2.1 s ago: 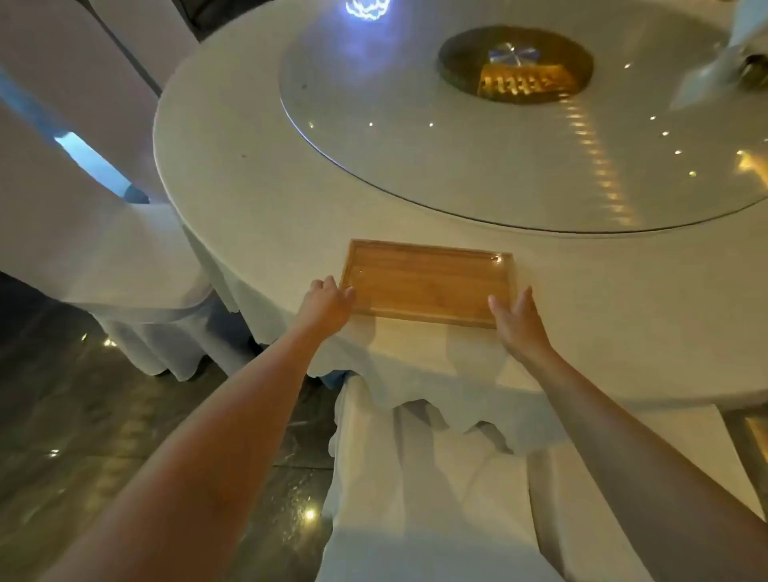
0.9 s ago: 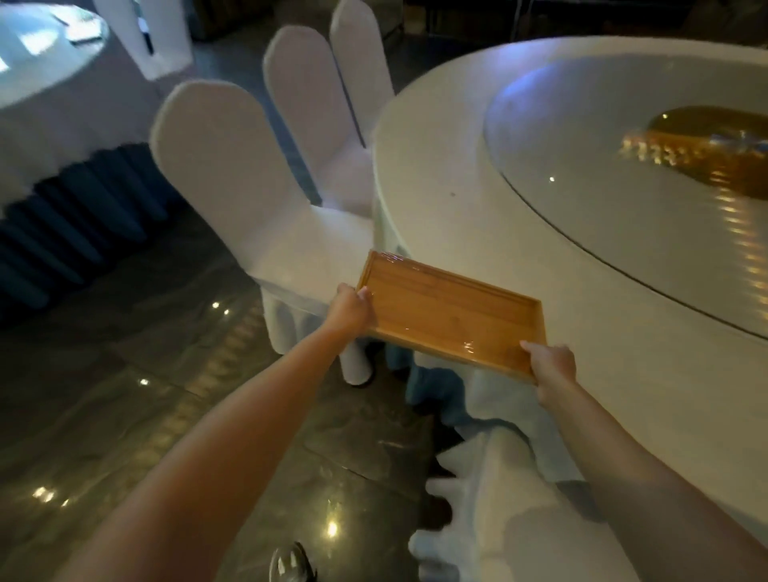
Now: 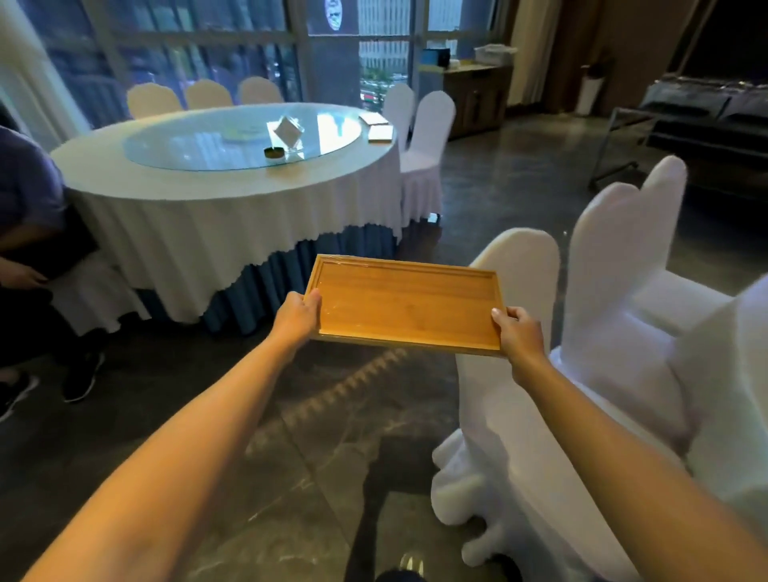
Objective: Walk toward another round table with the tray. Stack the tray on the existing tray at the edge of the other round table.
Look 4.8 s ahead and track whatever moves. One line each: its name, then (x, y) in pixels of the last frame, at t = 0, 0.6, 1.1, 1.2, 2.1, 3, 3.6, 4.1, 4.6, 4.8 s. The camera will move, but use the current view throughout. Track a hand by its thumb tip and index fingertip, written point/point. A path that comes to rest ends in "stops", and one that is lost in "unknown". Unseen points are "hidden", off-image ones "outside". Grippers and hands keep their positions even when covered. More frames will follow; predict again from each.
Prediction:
plastic-wrapped wooden tray: (406, 305) (378, 196) (377, 156) (381, 155) (399, 127) (385, 133) (386, 137) (385, 139) (385, 135) (384, 131)
left hand: (317, 287)/(313, 302) (326, 190)/(325, 204) (342, 149)/(339, 161) (349, 149)/(345, 160) (376, 127)/(378, 134) (376, 139)/(382, 145) (379, 142)/(385, 149) (378, 143)/(386, 152) (376, 139)/(385, 142) (372, 134)/(381, 141)
right hand: (498, 303)/(498, 305) (428, 190)/(430, 195) (413, 152)/(418, 157) (415, 152)/(419, 156) (422, 120)/(420, 124) (388, 125)/(384, 128) (388, 129)/(384, 133) (388, 130)/(389, 137) (388, 131)/(390, 134) (389, 127)/(389, 131)

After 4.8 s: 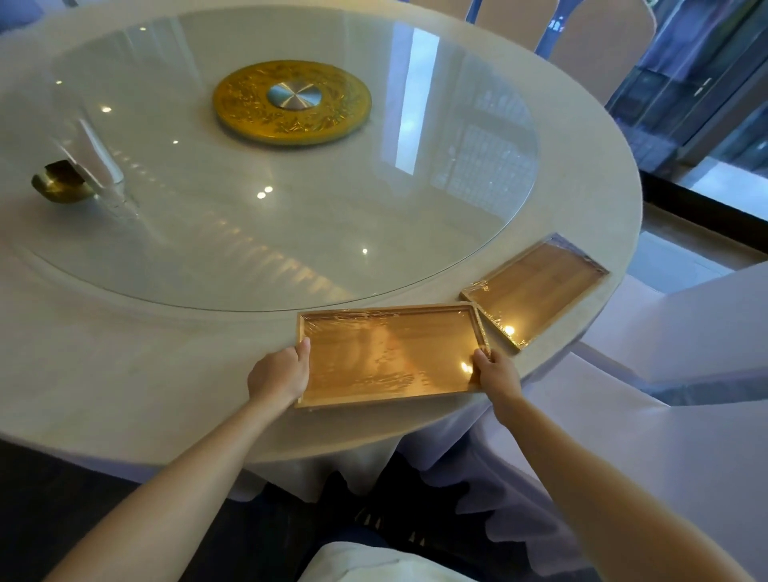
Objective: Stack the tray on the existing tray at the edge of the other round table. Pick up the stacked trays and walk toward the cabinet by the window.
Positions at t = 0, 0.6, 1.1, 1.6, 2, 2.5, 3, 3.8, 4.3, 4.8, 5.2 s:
plastic-wrapped wooden tray: (392, 354) (542, 286) (550, 280) (536, 276) (533, 277) (531, 279) (540, 274) outside outside hidden hidden
plastic-wrapped wooden tray: hidden hidden hidden hidden hidden hidden (535, 286) outside outside outside hidden
plastic-wrapped wooden tray: (535, 290) (535, 290) (535, 290) hidden hidden hidden (543, 291) outside outside hidden hidden
left hand: (303, 335)/(294, 379) (468, 281)/(457, 315) (488, 284)/(486, 321) (485, 291)/(471, 323) (475, 294)/(457, 317) (480, 295)/(471, 313) (481, 273)/(462, 287) outside/(726, 246) outside outside outside
right hand: (476, 349)/(468, 357) (617, 273)/(608, 285) (604, 252)/(606, 268) (582, 239)/(581, 251) (578, 233)/(570, 250) (579, 236)/(570, 251) (602, 247)/(593, 263) outside unknown

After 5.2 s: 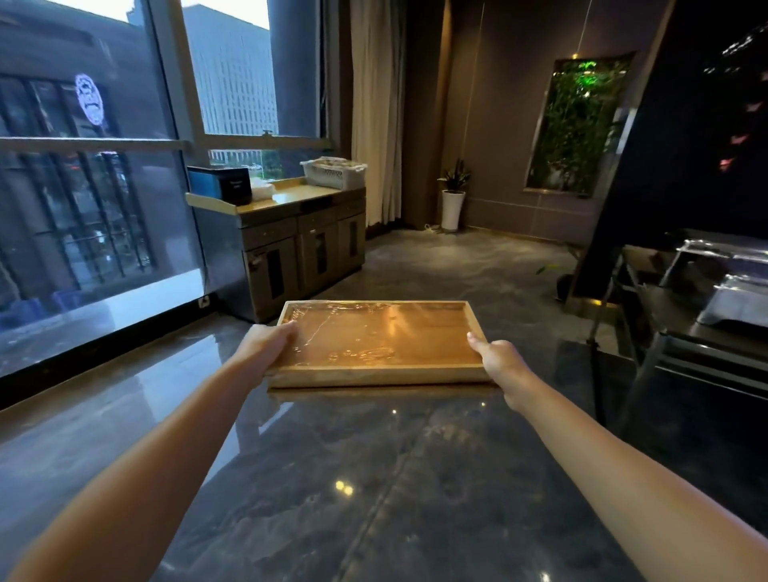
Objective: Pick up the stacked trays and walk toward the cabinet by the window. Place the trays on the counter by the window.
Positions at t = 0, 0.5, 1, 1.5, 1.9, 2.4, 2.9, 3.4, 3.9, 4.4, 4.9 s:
plastic-wrapped wooden tray: (379, 338) (366, 249) (346, 207) (325, 183) (320, 185) (312, 178) (302, 176) (291, 181) (285, 187) stops
plastic-wrapped wooden tray: hidden hidden hidden (326, 188) (321, 189) (313, 181) (303, 178) (292, 182) (287, 188) stops
plastic-wrapped wooden tray: hidden hidden hidden (327, 192) (322, 192) (314, 183) (304, 180) (293, 184) (288, 189) stops
left hand: (299, 324)/(297, 338) (321, 239)/(320, 249) (314, 200)/(313, 210) (300, 179)/(301, 185) (300, 181)/(298, 188) (295, 174)/(294, 181) (286, 173)/(287, 180) (277, 181)/(281, 185) (274, 185)/(274, 190) stops
right hand: (469, 330)/(468, 352) (417, 244)/(416, 260) (381, 204)/(380, 212) (352, 181)/(351, 187) (342, 182)/(341, 188) (331, 175)/(330, 181) (317, 173)/(317, 177) (301, 178)/(303, 180) (295, 184)/(295, 187) stops

